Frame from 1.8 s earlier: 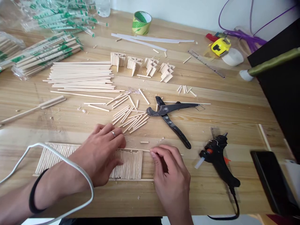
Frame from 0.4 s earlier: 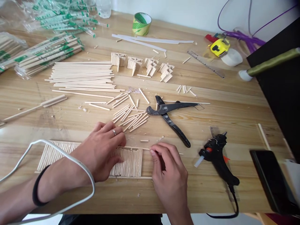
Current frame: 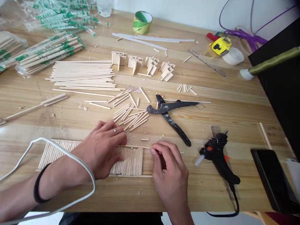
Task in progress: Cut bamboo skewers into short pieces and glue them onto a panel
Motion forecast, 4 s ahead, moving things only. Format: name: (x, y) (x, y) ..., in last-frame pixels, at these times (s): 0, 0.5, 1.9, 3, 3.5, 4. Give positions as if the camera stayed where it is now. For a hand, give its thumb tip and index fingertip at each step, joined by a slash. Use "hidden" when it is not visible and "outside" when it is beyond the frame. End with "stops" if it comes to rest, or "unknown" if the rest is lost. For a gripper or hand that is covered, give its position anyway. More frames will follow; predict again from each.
left hand: (119, 152)/(122, 150) (119, 152)/(122, 150) (117, 156)/(120, 150) (119, 156)/(120, 149) (122, 172)/(126, 145) (114, 174)/(124, 151)
right hand: (154, 148)/(149, 148) (153, 148)/(149, 148) (153, 149)/(147, 150) (154, 153)/(148, 153) (150, 175)/(148, 169) (148, 174)/(152, 145)

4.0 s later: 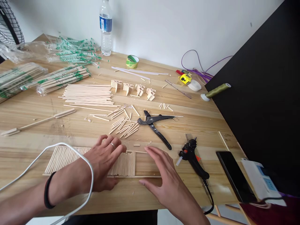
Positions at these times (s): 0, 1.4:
black cutting pliers: (150, 121) (154, 110)
left hand: (113, 177)/(122, 155) (107, 172)/(120, 156)
right hand: (142, 176)/(144, 148) (161, 121)/(163, 120)

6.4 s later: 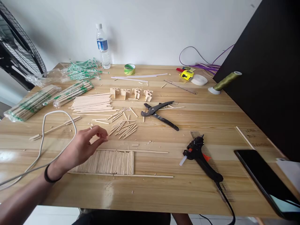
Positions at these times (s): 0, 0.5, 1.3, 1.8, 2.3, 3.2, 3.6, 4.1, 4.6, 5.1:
left hand: (106, 136)/(106, 138) (105, 136)/(110, 142) (118, 148)/(119, 147) (118, 148)/(119, 150) (119, 149)/(118, 151) (117, 153)/(125, 139) (112, 145)/(117, 128) (110, 148)/(121, 128) (110, 148)/(121, 129) (109, 149)/(118, 128)

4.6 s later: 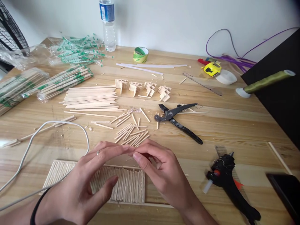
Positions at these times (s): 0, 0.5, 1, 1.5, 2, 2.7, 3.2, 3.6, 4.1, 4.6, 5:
left hand: (114, 174)/(132, 150) (112, 175)/(129, 149) (112, 179)/(134, 151) (112, 178)/(130, 146) (112, 180)/(123, 142) (114, 188)/(127, 146) (110, 181)/(122, 133) (109, 182)/(121, 132) (117, 179)/(125, 138) (117, 165)/(125, 146) (116, 167)/(122, 172)
right hand: (134, 154)/(127, 159) (134, 153)/(133, 156) (136, 150)/(134, 151) (137, 153)/(137, 161) (135, 149)/(132, 154) (139, 151)/(139, 155) (141, 149)/(141, 154) (138, 151)/(137, 155) (138, 159)/(138, 166) (134, 155)/(132, 159) (119, 170)/(118, 174)

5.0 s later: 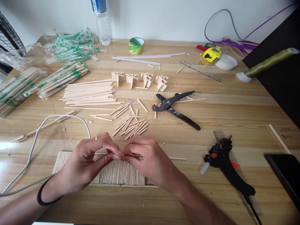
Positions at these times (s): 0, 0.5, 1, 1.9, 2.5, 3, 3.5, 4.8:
left hand: (116, 153)/(121, 157) (117, 150)/(123, 151) (115, 149)/(124, 148) (113, 148)/(117, 151) (114, 149)/(118, 153) (113, 152)/(118, 155) (115, 152)/(119, 154) (115, 156)/(121, 162)
right hand: (119, 157)/(118, 160) (127, 147)/(125, 150) (128, 143)/(120, 143) (127, 144)/(120, 146) (128, 143)/(122, 144) (122, 153)/(124, 154) (121, 151)/(121, 154) (118, 160)/(119, 154)

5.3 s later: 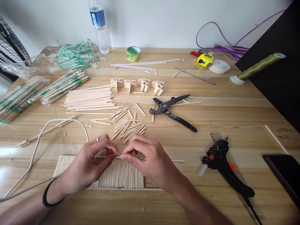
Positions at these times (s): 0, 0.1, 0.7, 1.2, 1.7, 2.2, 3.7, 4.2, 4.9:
left hand: (114, 153)/(117, 156) (116, 155)/(119, 155) (117, 158)/(117, 163) (113, 153)/(100, 166) (118, 159)/(113, 163) (117, 155)/(111, 160) (112, 145)/(114, 151) (111, 144)/(105, 150) (119, 174)/(108, 172)
right hand: (120, 155)/(124, 158) (120, 155)/(123, 159) (123, 154)/(119, 153) (127, 147)/(128, 153) (126, 148)/(123, 152) (125, 149)/(123, 153) (128, 146)/(125, 151) (133, 141)/(128, 146) (117, 171)/(115, 164)

